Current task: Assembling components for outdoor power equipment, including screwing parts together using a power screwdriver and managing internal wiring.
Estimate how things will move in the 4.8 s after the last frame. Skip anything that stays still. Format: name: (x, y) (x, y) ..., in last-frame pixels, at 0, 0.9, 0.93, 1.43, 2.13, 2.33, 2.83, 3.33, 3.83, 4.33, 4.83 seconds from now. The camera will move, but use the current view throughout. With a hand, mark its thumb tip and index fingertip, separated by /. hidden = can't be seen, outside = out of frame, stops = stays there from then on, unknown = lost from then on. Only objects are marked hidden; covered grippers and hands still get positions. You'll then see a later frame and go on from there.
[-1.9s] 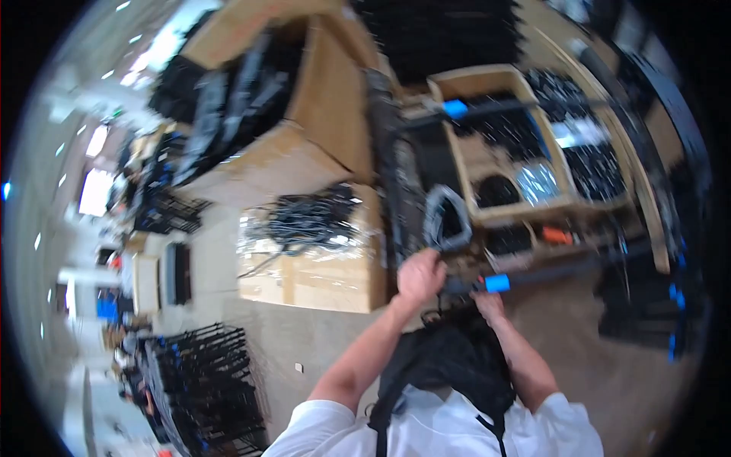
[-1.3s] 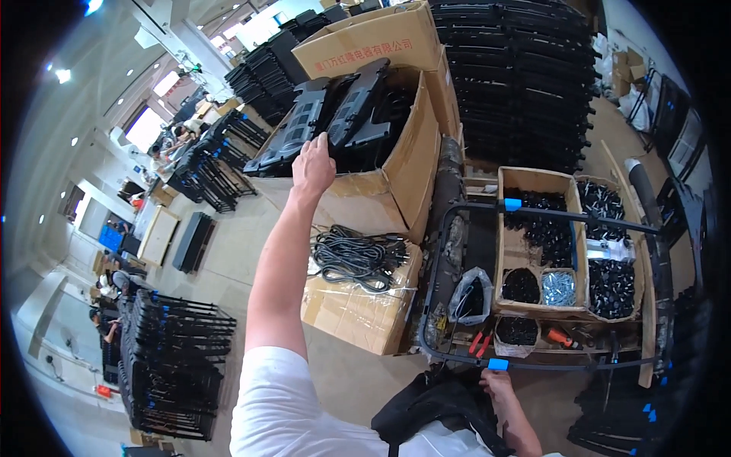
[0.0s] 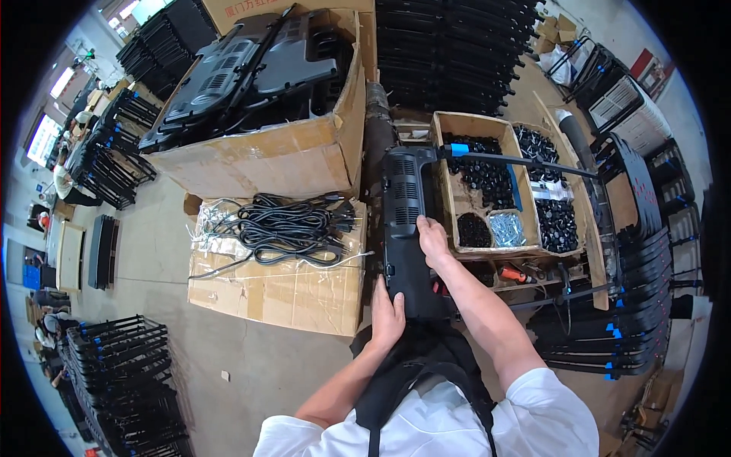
orange pneumatic screwdriver: (514, 274) (514, 274) (514, 274) (524, 275) (547, 333) (572, 326) (608, 302) (616, 285) (623, 243) (547, 228) (464, 218)
handful of black screws: hidden hidden hidden hidden hidden (460, 279) (471, 277) (478, 271) (481, 269) (457, 264) (421, 252)
left hand: (399, 294)/(380, 276) (464, 292)/(475, 284) (463, 291)/(473, 285) (458, 284)/(458, 279) (466, 289)/(469, 286) (466, 282)/(467, 280) (480, 271)/(477, 277) (487, 266)/(488, 272) (489, 254)/(492, 261) (452, 241)/(459, 249) (407, 237)/(416, 235)
right hand: (422, 216)/(418, 224) (507, 312)/(500, 315) (506, 303)/(499, 305) (504, 270)/(500, 274) (532, 332)/(532, 323) (553, 326)/(562, 313) (583, 303)/(600, 276) (601, 291)/(604, 261) (596, 245)/(605, 218) (520, 236)/(519, 208) (453, 235)/(452, 204)

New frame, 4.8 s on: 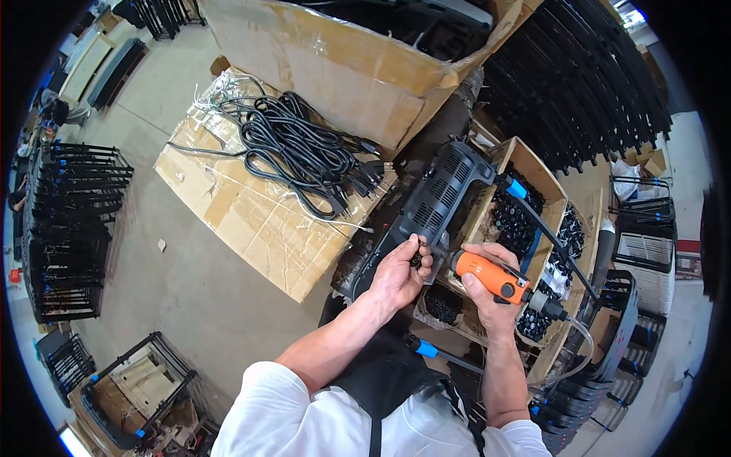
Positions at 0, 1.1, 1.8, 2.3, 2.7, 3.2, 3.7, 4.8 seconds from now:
black vented plastic cover: (420, 219) (420, 219) (408, 234) (411, 238) (415, 237) (415, 236) (416, 236) (409, 241)
orange pneumatic screwdriver: (493, 278) (447, 222) (447, 213) (448, 216) (469, 221) (460, 222) (460, 219) (487, 284)
handful of black screws: (417, 260) (418, 265) hidden hidden hidden hidden hidden (399, 325)
left hand: (414, 236)/(424, 240) (412, 241)/(428, 246) (362, 284)/(373, 282) (386, 268)/(369, 264) (392, 271)/(379, 266) (389, 272)/(377, 265) (388, 271)/(375, 266) (401, 303)/(412, 313)
right hand: (465, 278)/(485, 247) (419, 225)/(429, 196) (418, 220)/(424, 190) (420, 224)/(426, 193) (439, 227)/(450, 195) (430, 230)/(438, 200) (429, 225)/(437, 196) (457, 290)/(475, 252)

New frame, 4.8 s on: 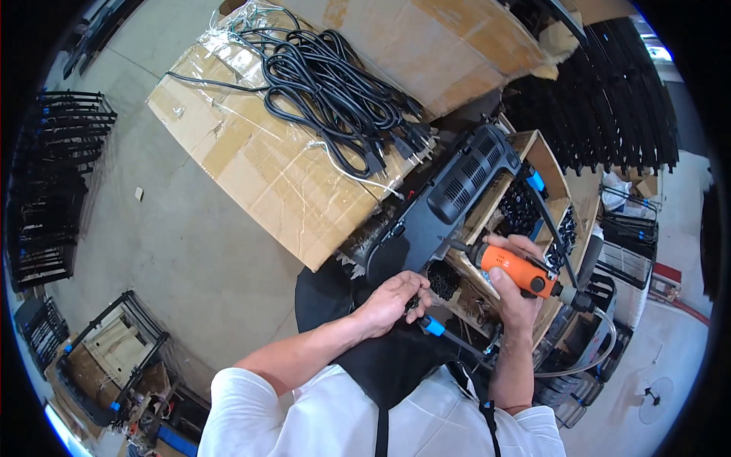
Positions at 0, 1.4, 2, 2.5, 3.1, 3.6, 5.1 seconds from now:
orange pneumatic screwdriver: (519, 271) (459, 375) (460, 369) (464, 364) (453, 347) (450, 341) (442, 351)
handful of black screws: (413, 300) (394, 337) hidden hidden hidden (356, 291) (385, 317)
left hand: (418, 278)/(428, 289) (401, 312)/(407, 320) (369, 299)/(377, 300) (371, 260)/(359, 238) (373, 261)/(358, 239) (354, 271)/(365, 272) (385, 293)/(397, 299)
right hand: (492, 273)/(511, 238) (435, 373)/(455, 352) (437, 365)/(459, 345) (440, 360)/(458, 341) (430, 346)/(441, 324) (428, 341)/(433, 322) (417, 349)/(430, 325)

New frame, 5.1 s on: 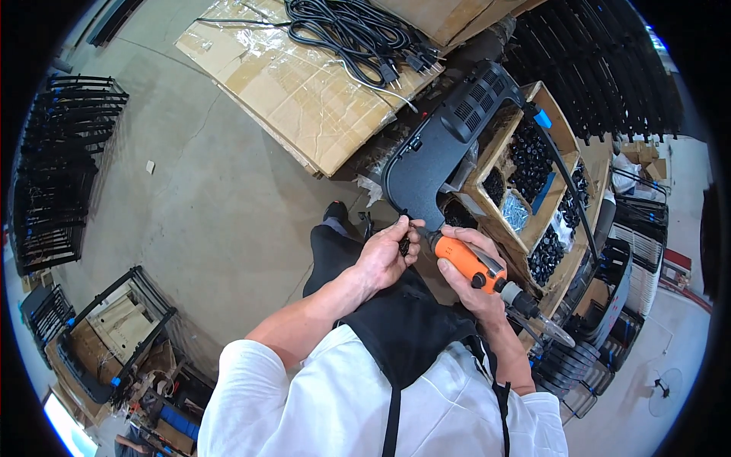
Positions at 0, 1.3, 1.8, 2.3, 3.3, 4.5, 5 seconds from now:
orange pneumatic screwdriver: (471, 264) (485, 225) (469, 186) (449, 176) (589, 152) (563, 103) (579, 104)
handful of black screws: (404, 246) (405, 214) (410, 216) (394, 215) (509, 161) (515, 134) (513, 116)
left hand: (404, 218)/(417, 226) (404, 183)/(415, 195) (409, 187)/(425, 197) (403, 188)/(415, 194) (506, 138)/(516, 149) (513, 111)/(520, 120) (507, 94)/(515, 99)
right hand: (442, 264)/(456, 232) (451, 227)/(469, 190) (438, 186)/(451, 155) (420, 178)/(427, 155) (569, 141)/(581, 126) (549, 100)/(549, 90) (563, 99)/(566, 86)

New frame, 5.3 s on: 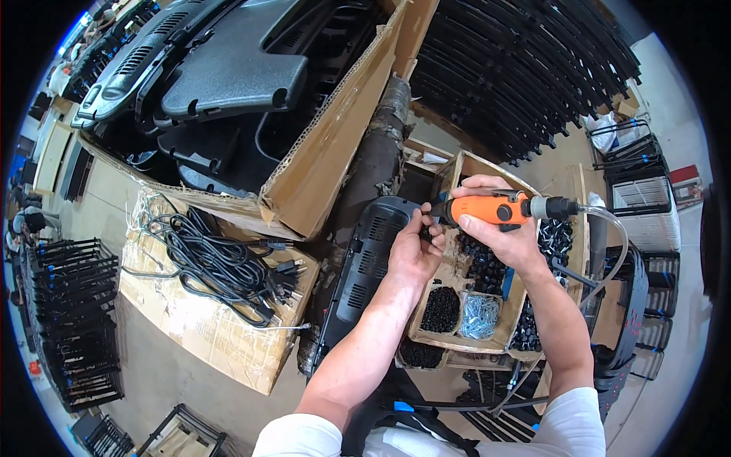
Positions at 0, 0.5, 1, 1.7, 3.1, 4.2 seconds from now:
black tubular frame with blue clips: (473, 318) (473, 318) (473, 318) (473, 318) (473, 318) (497, 333)
black vented plastic cover: (364, 274) (364, 274) (364, 274) (364, 274) (364, 274) (330, 286)
orange pneumatic screwdriver: (491, 208) (461, 185) (444, 185) (450, 217) (442, 248) (490, 413)
handful of black screws: (426, 233) (437, 258) (415, 262) (400, 244) (382, 350) hidden
left hand: (413, 208)/(426, 206) (427, 232)/(441, 230) (405, 235)/(418, 234) (380, 220)/(393, 219) (378, 330)/(392, 330) (418, 390)/(405, 386)
right hand: (463, 222)/(468, 183) (438, 199)/(442, 166) (424, 202)/(424, 181) (428, 231)/(429, 189) (410, 258)/(420, 214) (476, 406)/(474, 402)

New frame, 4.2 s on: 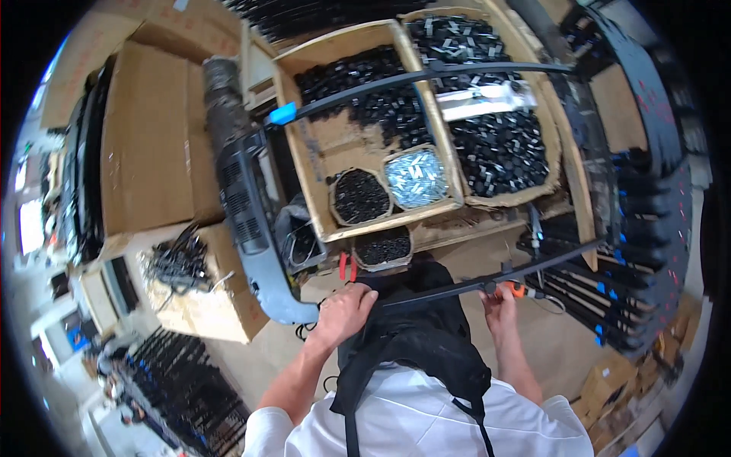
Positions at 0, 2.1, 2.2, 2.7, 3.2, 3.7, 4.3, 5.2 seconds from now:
black tubular frame with blue clips: (428, 189) (253, 350) (254, 335) (271, 300) (317, 312) stops
black vented plastic cover: (251, 234) (250, 317) (254, 305) (268, 274) hidden hidden hidden (220, 346)
orange pneumatic screwdriver: (514, 290) (473, 232) stops
black tubular frame with blue clips: hidden hidden hidden hidden (608, 355) (627, 343) (584, 392) (503, 278)
left hand: (374, 290)/(368, 290) (208, 343)/(203, 339) (210, 334)/(203, 330) (213, 309)/(213, 309) (317, 321)/(318, 314) (492, 283)/(487, 275) (568, 416)/(561, 414) (315, 289)/(320, 294)
right hand: (503, 285)/(502, 280) (311, 345)/(303, 340) (317, 331)/(308, 326) (323, 325)/(326, 316) (549, 344)/(549, 341) (638, 345)/(634, 340) (533, 388)/(532, 378) (631, 348)/(629, 346)

